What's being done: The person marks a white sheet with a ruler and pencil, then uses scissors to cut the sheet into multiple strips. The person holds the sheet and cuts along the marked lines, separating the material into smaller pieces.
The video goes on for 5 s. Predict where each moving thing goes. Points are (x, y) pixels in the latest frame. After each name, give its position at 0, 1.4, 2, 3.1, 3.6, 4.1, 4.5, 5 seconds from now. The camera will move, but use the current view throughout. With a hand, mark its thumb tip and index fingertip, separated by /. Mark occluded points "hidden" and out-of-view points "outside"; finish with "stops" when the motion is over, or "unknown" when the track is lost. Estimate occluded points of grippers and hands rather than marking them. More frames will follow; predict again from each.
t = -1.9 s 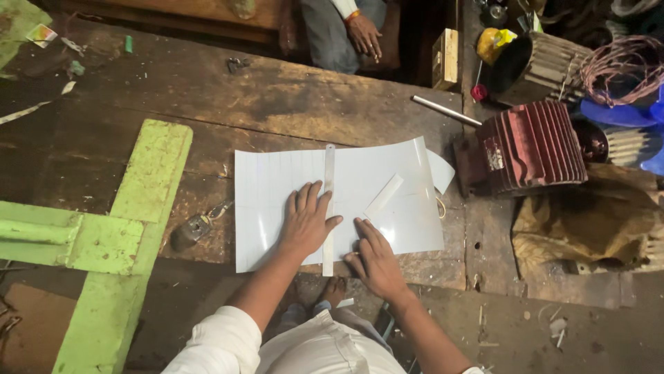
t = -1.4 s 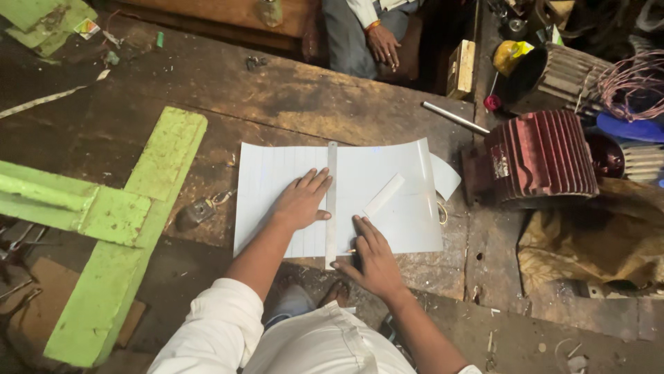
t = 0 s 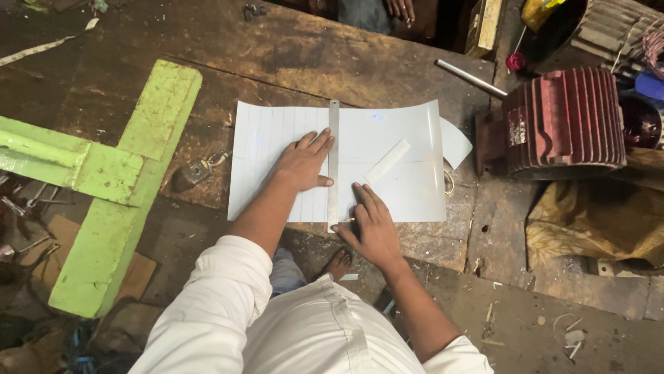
steel ruler: (333, 166) (331, 164) (331, 163) (329, 160) (308, 157) (291, 148) stops
small white template strip: (387, 161) (387, 161) (387, 161) (387, 161) (370, 177) (336, 232) stops
left hand: (331, 188)/(332, 134) (326, 200)/(329, 135) (327, 201)/(328, 136) (325, 198)/(328, 136) (308, 180)/(307, 132) (331, 229)/(335, 207) stops
right hand: (336, 227)/(357, 215) (332, 225)/(356, 215) (344, 208)/(343, 201) (347, 198)/(341, 180) (368, 202)/(363, 179) (349, 246)/(342, 232) (360, 231)/(358, 219) (352, 224)/(350, 207)

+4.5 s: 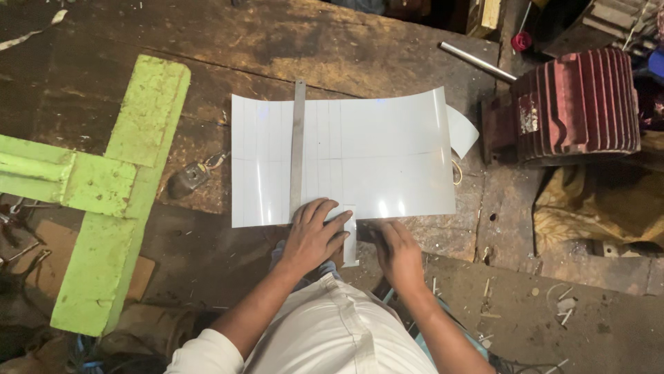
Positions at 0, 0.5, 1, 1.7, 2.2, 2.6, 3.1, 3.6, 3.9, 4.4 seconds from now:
steel ruler: (297, 150) (297, 150) (297, 150) (297, 150) (297, 150) (297, 150) (297, 150) (315, 164) (350, 156) (348, 160)
small white template strip: (350, 236) (346, 235) (350, 235) (344, 135) (347, 134) (347, 135) (349, 135) (388, 156) stops
short pencil: hidden hidden hidden (359, 177) (358, 174) (352, 101) (356, 143) (360, 188) (362, 215) (368, 213)
left hand: (346, 235)/(349, 213) (346, 237)/(348, 213) (343, 240)/(348, 213) (341, 129)/(343, 107) (342, 129)/(343, 106) (343, 131)/(343, 104) (342, 132)/(344, 107) (315, 186)/(314, 152) (352, 179)/(352, 143) (346, 186)/(345, 130)
right hand: (376, 235)/(374, 223) (366, 225)/(363, 209) (365, 230)/(363, 220) (368, 181)/(367, 174) (366, 179)/(366, 172) (356, 108)/(357, 101) (359, 122)/(359, 113) (376, 208)/(377, 197) (363, 217)/(376, 207) (355, 223)/(377, 207)

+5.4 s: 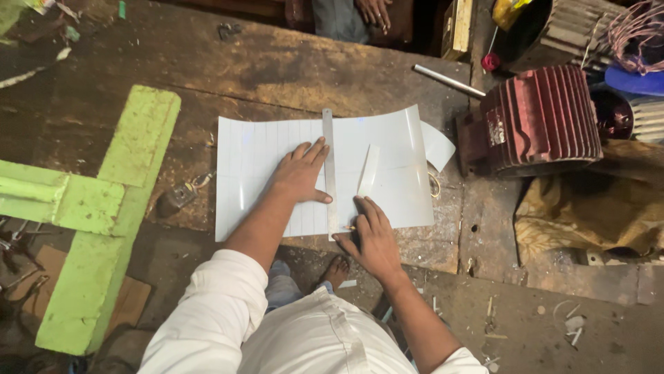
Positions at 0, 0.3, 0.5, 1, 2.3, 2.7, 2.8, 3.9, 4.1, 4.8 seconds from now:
steel ruler: (330, 173) (330, 174) (329, 174) (329, 174) (330, 172) (328, 173) (328, 173) (298, 169) stops
small white template strip: (368, 170) (368, 170) (368, 170) (368, 170) (368, 170) (368, 170) (368, 170) (340, 252) stops
short pencil: (351, 229) (350, 229) (349, 229) (347, 229) hidden hidden hidden (360, 255) (365, 250) (358, 222)
left hand: (328, 205)/(326, 144) (327, 209)/(325, 145) (326, 210)/(325, 146) (326, 211)/(325, 146) (329, 212)/(327, 152) (329, 211)/(328, 150) (329, 210)/(328, 149) (339, 246)/(342, 223) stops
right hand: (337, 236)/(358, 224) (336, 236)/(358, 225) (335, 236)/(358, 225) (336, 239)/(358, 227) (333, 145)/(330, 137) (348, 214)/(342, 196) (352, 237)/(348, 221) (364, 261)/(363, 248) (367, 256)/(370, 247) (361, 244)/(357, 225)

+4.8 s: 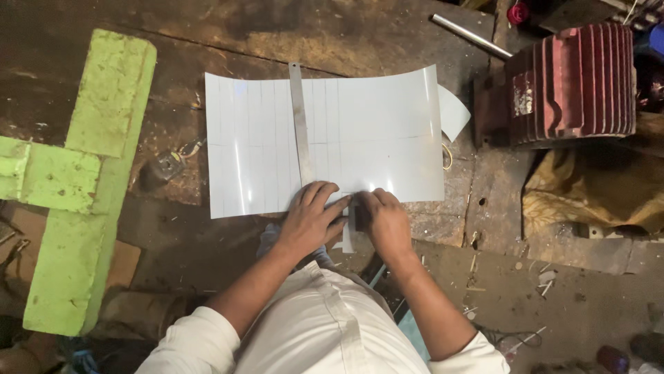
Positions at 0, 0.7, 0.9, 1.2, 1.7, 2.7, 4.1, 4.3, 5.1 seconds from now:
small white template strip: (349, 223) (344, 116) (343, 111) stops
short pencil: (366, 195) (359, 166) (359, 165) (359, 166) hidden hidden hidden hidden hidden
left hand: (346, 223)/(349, 200) (341, 116)/(343, 91) (340, 110)/(342, 86) (340, 109)/(342, 83) (340, 108)/(343, 81) (312, 129)/(302, 88) outside outside outside
right hand: (369, 218)/(365, 198) (366, 172)/(366, 165) (366, 171)/(366, 163) (365, 171)/(363, 163) (360, 102)/(360, 95) (377, 165)/(379, 159) (354, 163)/(364, 161) unknown

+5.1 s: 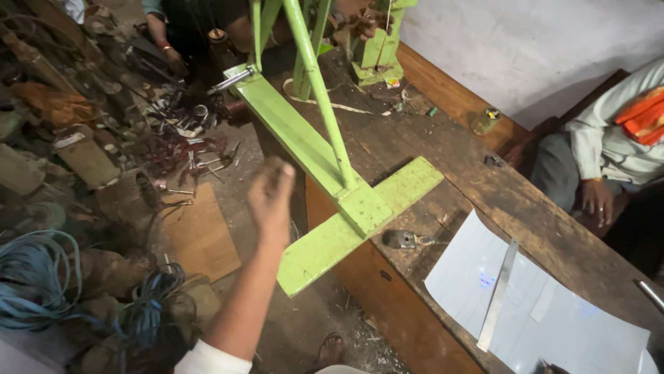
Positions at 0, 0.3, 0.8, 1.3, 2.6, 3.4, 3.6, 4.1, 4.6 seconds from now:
steel ruler: (498, 294) (498, 294) (498, 294) (501, 297) (533, 332) (535, 331) (536, 332) (535, 331) (529, 330)
large white sheet with ruled lines: (526, 309) (526, 309) (526, 309) (520, 313) (512, 307) stops
left hand: (291, 171)/(287, 165) (267, 172)/(272, 187) (454, 300)/(454, 288) (508, 305)/(519, 279) (520, 347)/(547, 304) (515, 348)/(545, 302) (514, 351)/(544, 303) (510, 350)/(541, 301) (508, 351)/(541, 302)
right hand: (546, 342)/(552, 351) (548, 341)/(554, 350) (548, 362)/(556, 362) outside outside outside outside outside outside/(546, 360)

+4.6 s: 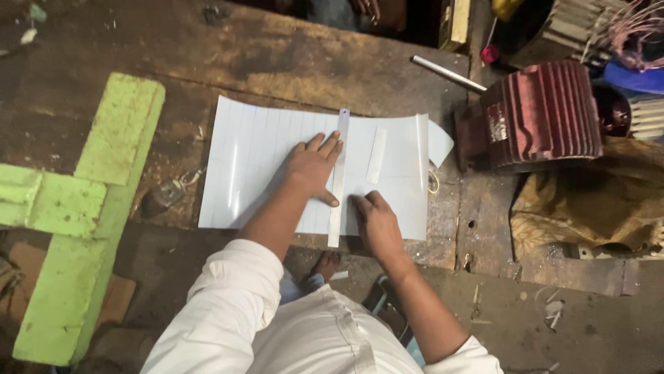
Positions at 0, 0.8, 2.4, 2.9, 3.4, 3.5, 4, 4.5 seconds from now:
left hand: (332, 209)/(338, 141) (333, 210)/(340, 143) outside outside (30, 308)/(6, 284) (101, 301)/(95, 275) (254, 226)/(249, 204) (228, 220)/(215, 206)
right hand: (360, 212)/(354, 198) (349, 188)/(349, 177) (302, 169)/(306, 166) outside (199, 254)/(196, 234) (255, 237)/(259, 221) (372, 214)/(387, 216) (374, 225)/(385, 227)

